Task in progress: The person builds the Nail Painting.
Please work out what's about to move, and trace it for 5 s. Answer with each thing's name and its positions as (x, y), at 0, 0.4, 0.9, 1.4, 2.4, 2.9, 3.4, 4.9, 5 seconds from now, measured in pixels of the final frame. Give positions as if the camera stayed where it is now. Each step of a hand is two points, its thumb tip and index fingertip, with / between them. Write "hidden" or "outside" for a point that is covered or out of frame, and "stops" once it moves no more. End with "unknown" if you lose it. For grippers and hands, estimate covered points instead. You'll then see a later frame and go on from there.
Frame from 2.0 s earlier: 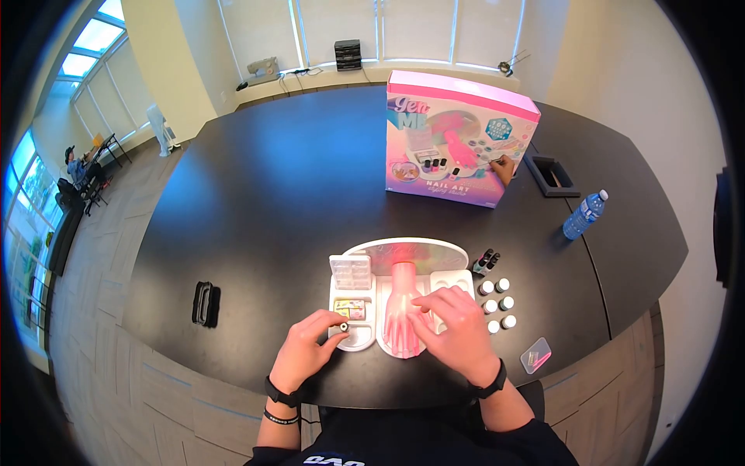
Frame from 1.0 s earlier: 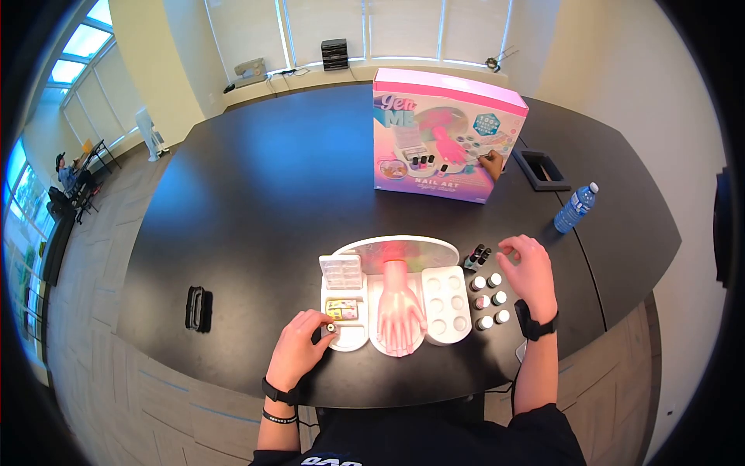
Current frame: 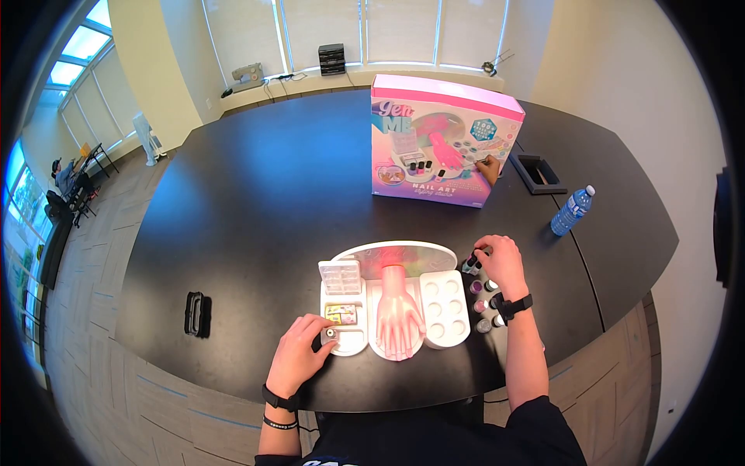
pink nail polish bottle: (475, 254) (475, 248) (465, 258) (412, 316) hidden hidden hidden (330, 333) (330, 333)
purple nail polish bottle: (482, 261) (482, 261) (482, 261) (482, 261) (482, 261) (482, 261) (482, 261) (502, 256) (500, 261)
left hand: (335, 340)/(330, 324) (334, 338)/(328, 321) (350, 336)/(348, 323) (397, 342)/(396, 319) (349, 337)/(350, 322) (344, 337)/(344, 326) unknown
right hand: (477, 251)/(477, 246) (480, 246)/(480, 239) (473, 258)/(475, 248) (420, 320)/(420, 306) (426, 317)/(428, 306) (482, 281)/(484, 271) (492, 268)/(492, 250) (508, 259)/(510, 243) (509, 259)/(510, 244)

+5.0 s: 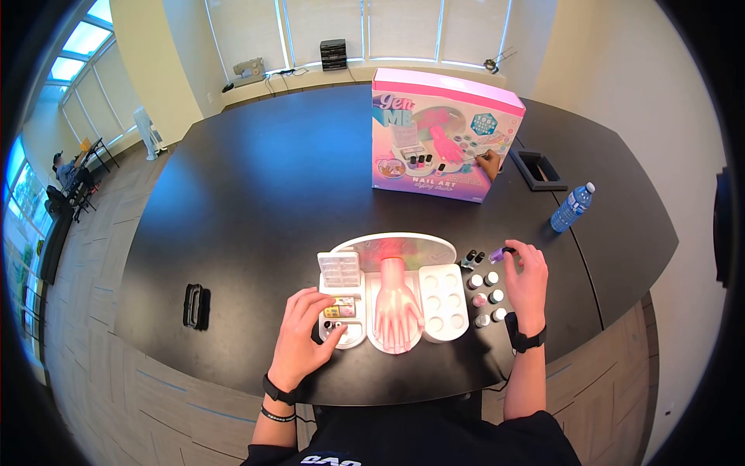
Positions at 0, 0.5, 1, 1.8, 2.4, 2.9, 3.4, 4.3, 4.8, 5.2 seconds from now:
purple nail polish bottle: (499, 254) (441, 286) (384, 320) (340, 326) stops
left hand: (342, 327)/(334, 301) (370, 328)/(368, 304) (387, 331)/(387, 306) (351, 331)/(354, 317) (351, 332)/(349, 320) (349, 332)/(348, 315) (349, 335)/(349, 311) (349, 335)/(347, 312) (347, 334)/(344, 311) (346, 327)/(343, 310)
right hand: (508, 253)/(510, 239) (453, 287)/(456, 276) (401, 323)/(394, 309) (427, 306)/(426, 291) (446, 299)/(445, 289) (467, 282)/(466, 272) (481, 259)/(481, 244) (471, 261)/(472, 249) (472, 260)/(474, 249) (473, 267)/(475, 254)

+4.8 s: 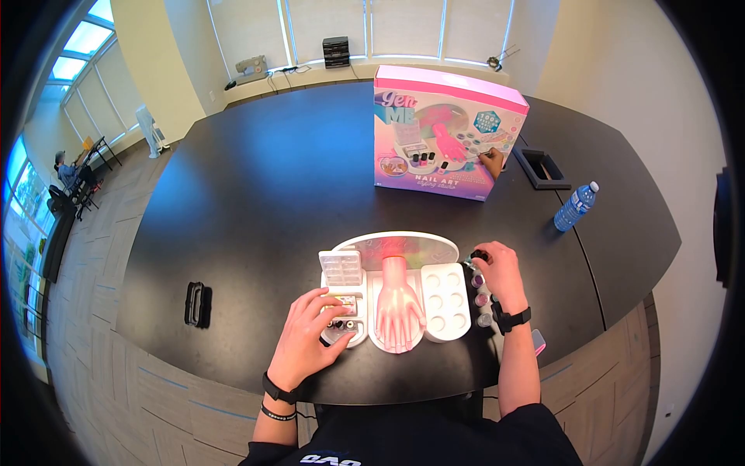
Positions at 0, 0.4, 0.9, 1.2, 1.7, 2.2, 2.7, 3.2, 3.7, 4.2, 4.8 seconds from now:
teal nail polish bottle: (473, 256) (471, 262) (426, 302) (389, 329) (352, 335) (338, 340) (332, 341) (331, 339) stops
silver nail polish bottle: (481, 256) (479, 264) (435, 305) (397, 331) (369, 338) (348, 339) (344, 341) (347, 340) (345, 338) stops
left hand: (348, 333)/(345, 310) (347, 326)/(344, 308) (372, 332)/(374, 311) (383, 338)/(383, 316) (358, 343)/(361, 320) (336, 342)/(334, 328) (331, 343)/(332, 331) (334, 342)/(331, 332) (336, 341)/(333, 330) (336, 340)/(331, 329) (331, 337)/(324, 328)
right hand: (475, 259)/(477, 248) (476, 267)/(478, 254) (434, 306)/(435, 290) (400, 333)/(394, 314) (371, 342)/(367, 323) (354, 342)/(357, 336) (355, 344)/(348, 335) (354, 343)/(347, 334) (352, 341)/(347, 332) (362, 341)/(357, 331) (466, 289)/(466, 276)

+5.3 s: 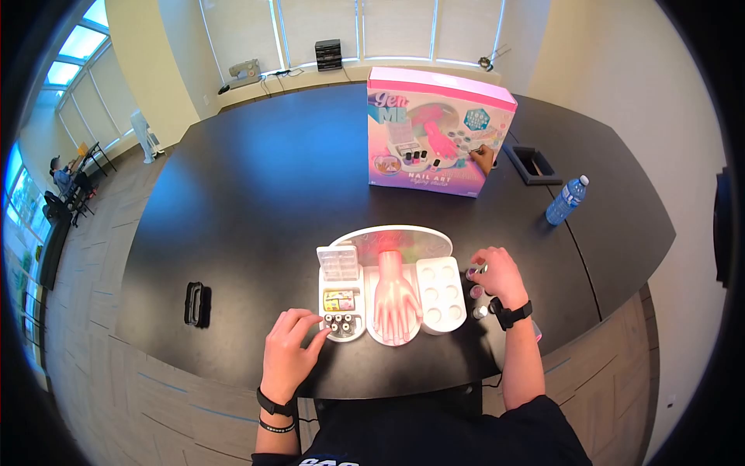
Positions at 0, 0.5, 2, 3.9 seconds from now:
purple glitter jar: (473, 273) (472, 274) (431, 271) (428, 273)
right hand: (475, 272)/(474, 259) (472, 277)/(474, 268) (430, 277)/(430, 263) (486, 273)/(491, 261)

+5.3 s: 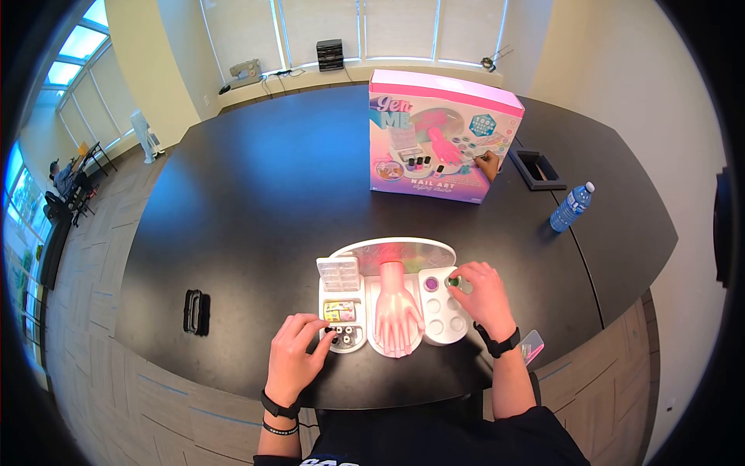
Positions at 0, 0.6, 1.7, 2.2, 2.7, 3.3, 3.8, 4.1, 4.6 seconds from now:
pink glitter jar: hidden hidden (480, 302) (473, 296) (440, 304) (434, 306) stops
right hand: (451, 286)/(454, 276) (451, 287)/(454, 275) (479, 303)/(482, 295) (471, 299)/(474, 289) (440, 307)/(441, 298) (434, 309)/(435, 300) (435, 309)/(437, 298) (474, 298)/(478, 286) (494, 301)/(501, 288)

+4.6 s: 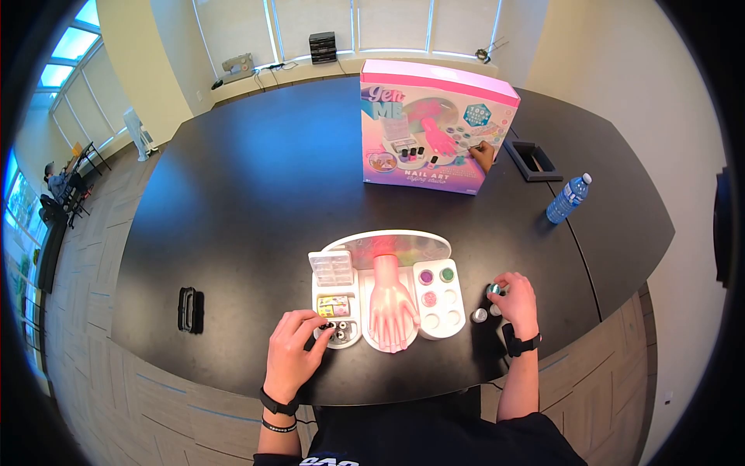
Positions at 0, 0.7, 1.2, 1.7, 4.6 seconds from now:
teal glitter jar: (495, 289) (486, 281) (453, 294) stops
silver glitter jar: (480, 315) (480, 315) hidden hidden (435, 320)
right hand: (491, 294)/(497, 281) (484, 287)/(488, 274) (453, 299)/(454, 283) (450, 301)/(451, 286) (437, 326)/(435, 312)

